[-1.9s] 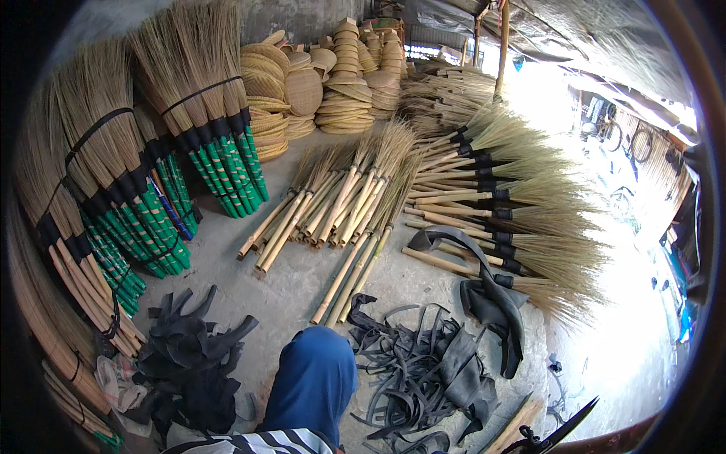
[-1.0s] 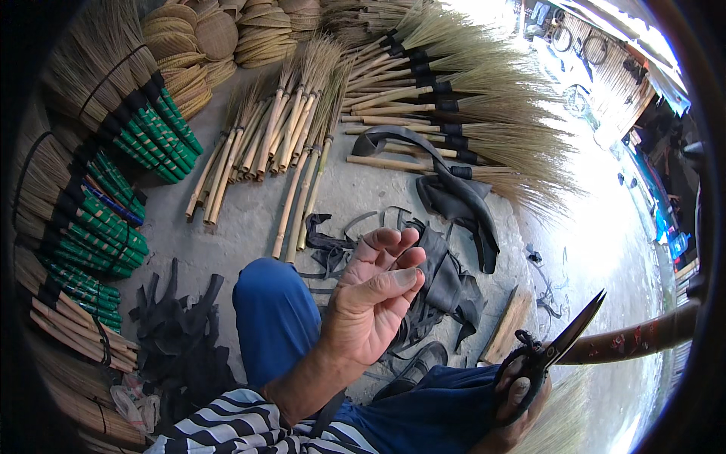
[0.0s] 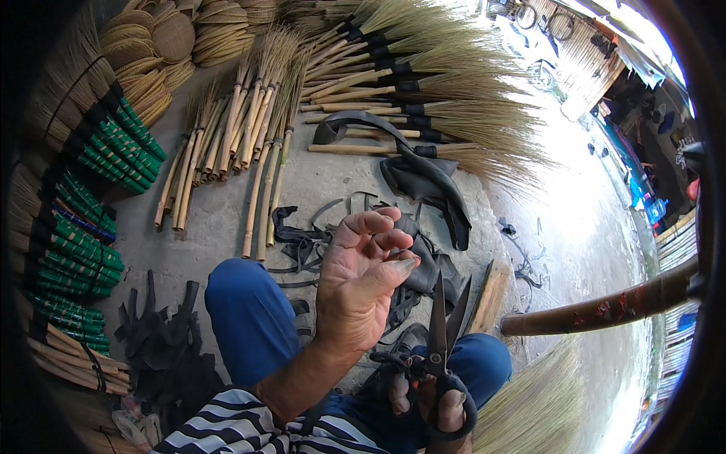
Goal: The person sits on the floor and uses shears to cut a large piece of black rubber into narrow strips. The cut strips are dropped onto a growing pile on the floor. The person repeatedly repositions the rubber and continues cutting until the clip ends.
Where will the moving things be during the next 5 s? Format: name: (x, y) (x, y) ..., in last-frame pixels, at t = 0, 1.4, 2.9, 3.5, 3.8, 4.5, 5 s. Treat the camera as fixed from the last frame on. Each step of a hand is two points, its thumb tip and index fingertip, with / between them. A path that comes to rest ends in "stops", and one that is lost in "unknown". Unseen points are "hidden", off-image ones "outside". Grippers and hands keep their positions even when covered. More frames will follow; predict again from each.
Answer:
large black shears: (436, 359) (423, 358) (431, 362) (523, 353) (539, 363) (543, 374) (535, 369)
left hand: (403, 266)/(383, 218) (394, 280)/(396, 228) (361, 231)/(381, 242) (419, 369)/(429, 356) (411, 340)/(419, 328) (373, 341)/(366, 334) (370, 322)/(365, 319)
right hand: (466, 399)/(397, 363) (458, 387)/(401, 379) (461, 396)/(403, 379) (540, 377)/(490, 380) (548, 386)/(505, 373) (543, 406)/(516, 370) (545, 398)/(500, 380)

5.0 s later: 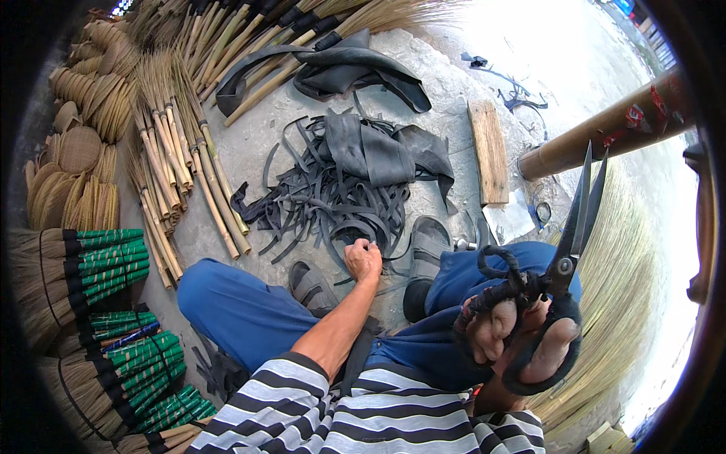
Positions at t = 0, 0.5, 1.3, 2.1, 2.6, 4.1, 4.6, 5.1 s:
large black shears: (560, 270) (502, 275) (378, 196) (375, 238) (344, 231) (349, 261) stops
long black rubber strip: (356, 230) (350, 199) (346, 219) (294, 223) (267, 191) (283, 208) (300, 211) (304, 218)
left hand: (374, 242)/(368, 242) (344, 191)/(339, 181) (358, 221)/(364, 210) (293, 229)/(302, 208) (244, 178)/(260, 172) (274, 205)/(278, 203) (298, 217)/(302, 220) (299, 221)/(303, 224)
right hand: (589, 324)/(505, 303) (464, 334)/(463, 315) (358, 237)/(377, 253) (358, 271)/(384, 260) (324, 285)/(357, 259) (340, 293)/(378, 280) (351, 287)/(381, 271) (345, 291)/(382, 271)

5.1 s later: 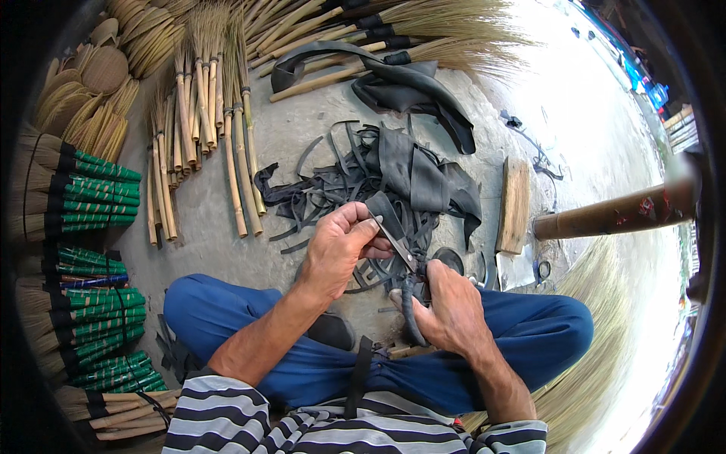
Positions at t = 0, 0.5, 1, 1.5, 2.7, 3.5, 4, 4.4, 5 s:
left hand: (377, 217)/(380, 221) (375, 220)/(380, 224) (382, 230)/(388, 234) (385, 241)/(394, 240) (387, 242)/(393, 242) (387, 240)/(397, 238) (381, 232)/(388, 228) (391, 251)/(405, 244) (389, 242)/(395, 242)
right hand: (399, 296)/(434, 285) (402, 302)/(436, 296) (400, 303)/(435, 297) (403, 301)/(434, 294) (400, 303)/(435, 298) (397, 302)/(432, 295) (399, 308)/(431, 303) (403, 304)/(434, 298) (406, 302)/(435, 289)

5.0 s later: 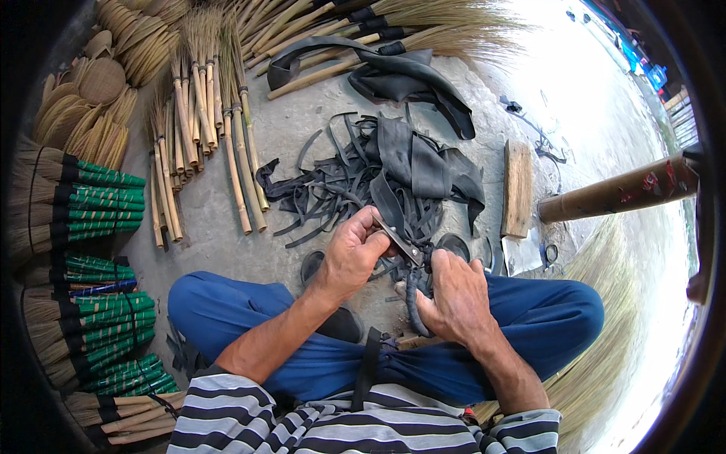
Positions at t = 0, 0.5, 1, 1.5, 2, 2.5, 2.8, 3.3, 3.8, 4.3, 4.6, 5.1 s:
large black shears: (415, 259) (411, 260) (412, 264) (414, 264) (417, 260) (415, 260) (411, 263) (412, 259) (413, 258) (409, 264) (511, 235) (652, 222)
long black rubber strip: (387, 204) (379, 206) (381, 207) (378, 203) (387, 204) (388, 209) (384, 214) (389, 218) (393, 227) (383, 238) hidden hidden
left hand: (388, 227)/(394, 226) (380, 223)/(391, 218) (378, 222)/(387, 218) (387, 232)/(398, 228) (391, 238)/(402, 231) (388, 233)/(397, 227) (386, 233)/(394, 228) (388, 234)/(395, 231) (388, 233)/(396, 229) (382, 223)/(387, 221) (360, 205)/(363, 189) (390, 230)/(386, 224)
right hand: (409, 287)/(438, 273) (410, 290)/(434, 279) (412, 296)/(435, 286) (412, 295)/(437, 288) (410, 291)/(438, 280) (411, 290)/(436, 280) (409, 293)/(436, 285) (412, 294)/(436, 282) (409, 289)/(436, 280) (410, 294)/(434, 286) (488, 262)/(507, 265) (666, 247)/(626, 240)

